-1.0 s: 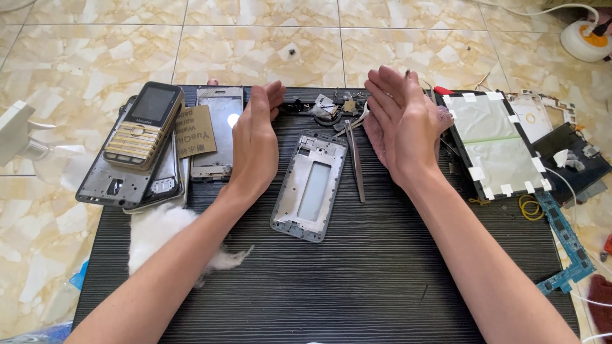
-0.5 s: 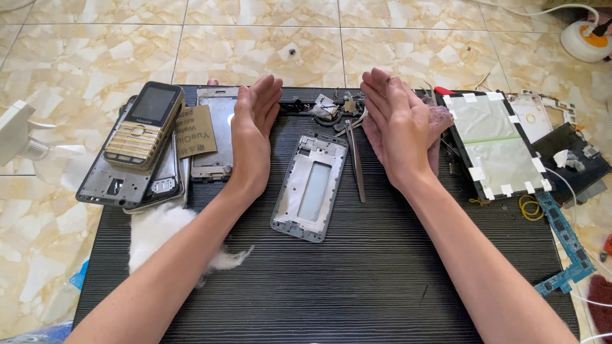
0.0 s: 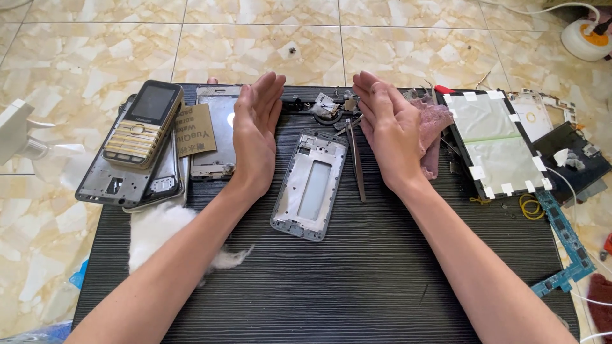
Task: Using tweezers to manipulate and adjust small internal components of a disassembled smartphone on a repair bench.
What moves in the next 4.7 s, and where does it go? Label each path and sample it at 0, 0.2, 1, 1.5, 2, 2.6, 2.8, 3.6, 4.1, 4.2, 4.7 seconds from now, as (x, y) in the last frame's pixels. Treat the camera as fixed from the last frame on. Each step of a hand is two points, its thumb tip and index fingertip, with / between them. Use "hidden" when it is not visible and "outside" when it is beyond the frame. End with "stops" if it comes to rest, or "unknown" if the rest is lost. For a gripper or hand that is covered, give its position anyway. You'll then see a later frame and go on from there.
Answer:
left hand: (243, 90)/(273, 69) (244, 88)/(275, 69) (248, 82)/(281, 67) (255, 82)/(286, 68) (257, 80)/(287, 65) (258, 80)/(289, 66) (256, 79)/(287, 67) (250, 75)/(274, 59) (243, 73)/(264, 57) (237, 73)/(259, 56) (228, 69)/(249, 53)
right hand: (377, 84)/(362, 68) (373, 85)/(360, 69) (361, 93)/(352, 73) (358, 100)/(351, 73) (358, 104)/(352, 74) (355, 109)/(353, 74) (354, 111)/(353, 74) (357, 113)/(355, 74) (363, 112)/(359, 72) stops

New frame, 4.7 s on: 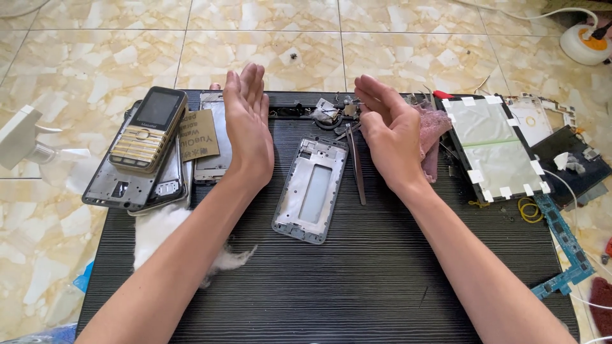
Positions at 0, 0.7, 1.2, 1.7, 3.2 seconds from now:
left hand: (231, 76)/(251, 60) (307, 11)/(330, 3) (325, 29)/(362, 23) (356, 78)/(359, 60) (331, 123)/(324, 86)
right hand: (366, 117)/(362, 77) (355, 68)/(352, 44) (403, 39)/(358, 31) (390, 70)/(348, 57) (343, 111)/(349, 91)

